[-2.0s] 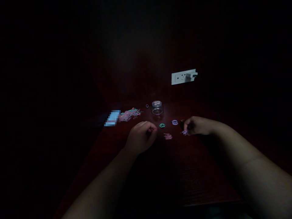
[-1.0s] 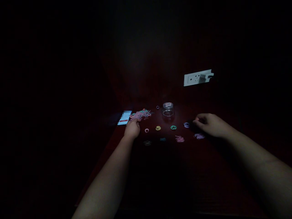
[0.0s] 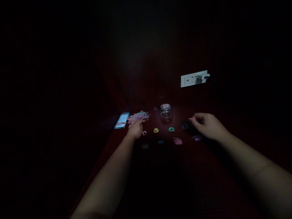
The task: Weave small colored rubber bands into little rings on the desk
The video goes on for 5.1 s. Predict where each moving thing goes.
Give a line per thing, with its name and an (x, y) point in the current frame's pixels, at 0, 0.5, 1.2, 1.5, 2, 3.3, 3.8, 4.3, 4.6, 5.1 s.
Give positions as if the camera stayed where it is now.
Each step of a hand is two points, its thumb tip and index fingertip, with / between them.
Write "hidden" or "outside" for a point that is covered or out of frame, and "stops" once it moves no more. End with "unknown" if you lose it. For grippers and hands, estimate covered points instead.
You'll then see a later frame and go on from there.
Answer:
pink rubber band: hidden hidden hidden (146, 116) (166, 125) (174, 132) stops
left hand: (141, 124)/(146, 121) (144, 122)/(148, 120) (142, 120)/(147, 117) (143, 118)/(144, 117) (165, 125)/(164, 125) (171, 133)/(171, 130) (171, 134)/(171, 131) (171, 135)/(172, 132) (170, 136)/(171, 133) (170, 138)/(172, 132)
right hand: (189, 119)/(194, 125) (189, 119)/(194, 125) (189, 119)/(194, 126) (189, 119)/(194, 126) (178, 132)/(177, 131) (177, 137)/(177, 134) (177, 133)/(178, 135) (178, 133)/(179, 135) (179, 135)/(180, 137) (180, 134)/(182, 136)

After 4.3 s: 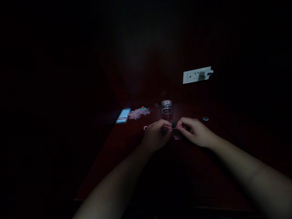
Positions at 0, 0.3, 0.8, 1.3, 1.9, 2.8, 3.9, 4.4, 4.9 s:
pink rubber band: (174, 128) (175, 130) (175, 129) (176, 129) (177, 134) (177, 135) hidden hidden hidden
left hand: (171, 130)/(171, 127) (170, 131)/(171, 128) (170, 133)/(172, 127) (171, 132)/(171, 133) (170, 131)/(170, 132) (170, 130)/(171, 132) (145, 117)/(147, 118) (137, 122)/(138, 118) (137, 122)/(136, 116)
right hand: (177, 128)/(179, 131) (178, 130)/(180, 132) (179, 129)/(181, 132) (180, 130)/(181, 132) (181, 134)/(180, 137) (177, 138)/(177, 137) (183, 127)/(180, 129) stops

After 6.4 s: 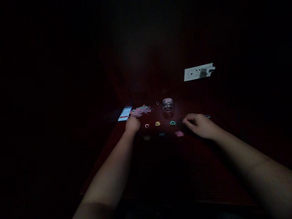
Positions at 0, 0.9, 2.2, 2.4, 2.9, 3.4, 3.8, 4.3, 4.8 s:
left hand: (139, 120)/(139, 118) (172, 129)/(169, 127) (173, 130)/(175, 128) (173, 129)/(174, 127) (173, 128)/(174, 127) (173, 128)/(172, 129) (174, 131)/(173, 131) (172, 131)/(171, 131) (171, 131)/(172, 131)
right hand: (183, 122)/(183, 126) (177, 131)/(174, 129) (178, 129)/(178, 131) (178, 128)/(178, 131) (178, 128)/(178, 131) (177, 129)/(177, 129) (177, 131)/(178, 133) (178, 130)/(181, 132) (179, 128)/(181, 131)

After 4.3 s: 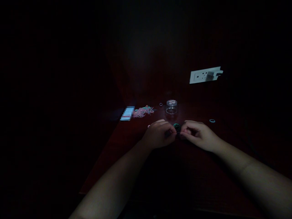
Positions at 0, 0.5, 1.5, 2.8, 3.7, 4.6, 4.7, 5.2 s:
purple rubber band: (178, 133) (179, 133) (178, 132) (178, 133) (202, 133) hidden hidden hidden
left hand: (175, 134)/(174, 134) (174, 134)/(174, 134) (174, 133)/(174, 134) (173, 134)/(173, 134) (166, 128)/(166, 130) (141, 121)/(141, 118) (142, 121)/(142, 118) (142, 121)/(143, 117)
right hand: (181, 133)/(184, 136) (182, 132)/(184, 135) (181, 133)/(183, 135) (183, 133)/(184, 136) (206, 134)/(206, 134) (195, 128)/(195, 129) (193, 130)/(194, 131) (192, 128)/(192, 130)

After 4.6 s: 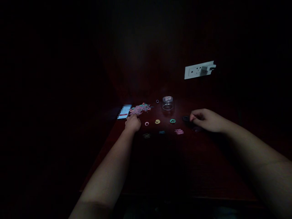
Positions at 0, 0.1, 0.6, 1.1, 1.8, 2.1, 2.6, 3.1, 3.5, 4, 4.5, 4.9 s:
purple rubber band: hidden hidden hidden hidden (146, 114) (151, 115) (176, 128) (177, 127) (177, 127) (177, 128) stops
left hand: (139, 119)/(138, 116) (139, 119)/(140, 116) (139, 119)/(140, 114) (139, 118)/(140, 116) (143, 114)/(143, 114) (149, 116)/(149, 116) (173, 129)/(174, 129) (175, 128)/(175, 128) (174, 128)/(175, 127) (174, 130)/(175, 129) stops
right hand: (192, 122)/(192, 123) (190, 123)/(191, 124) (189, 122)/(189, 123) (188, 121)/(189, 122) (188, 121)/(188, 122) (186, 123)/(186, 125) (177, 130)/(179, 133) (177, 127)/(180, 131) (178, 127)/(180, 132) (178, 128)/(181, 133) (178, 128)/(180, 129) (179, 129)/(182, 132)

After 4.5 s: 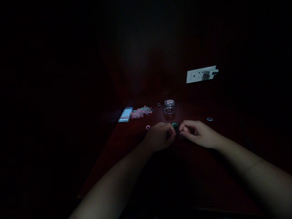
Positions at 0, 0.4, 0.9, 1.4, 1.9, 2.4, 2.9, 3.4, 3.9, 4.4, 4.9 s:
purple rubber band: (177, 133) (178, 135) (178, 133) (194, 110) (178, 128) (178, 131) (179, 131) (179, 132) (192, 127) (198, 132) (200, 132)
left hand: (174, 134)/(173, 134) (175, 136)/(174, 135) (175, 135)/(174, 135) (161, 123)/(162, 124) (174, 134)/(174, 127) (175, 132)/(173, 132) (174, 132)/(173, 133) (174, 133)/(174, 133) (171, 133)/(172, 133) (169, 133)/(169, 134) (168, 132)/(168, 132)
right hand: (180, 133)/(181, 135) (180, 135)/(183, 137) (180, 133)/(183, 136) (198, 109)/(199, 113) (181, 127)/(183, 130) (180, 130)/(182, 134) (181, 132)/(184, 134) (182, 133)/(184, 134) (195, 129)/(199, 129) (202, 133)/(203, 133) (204, 134)/(204, 133)

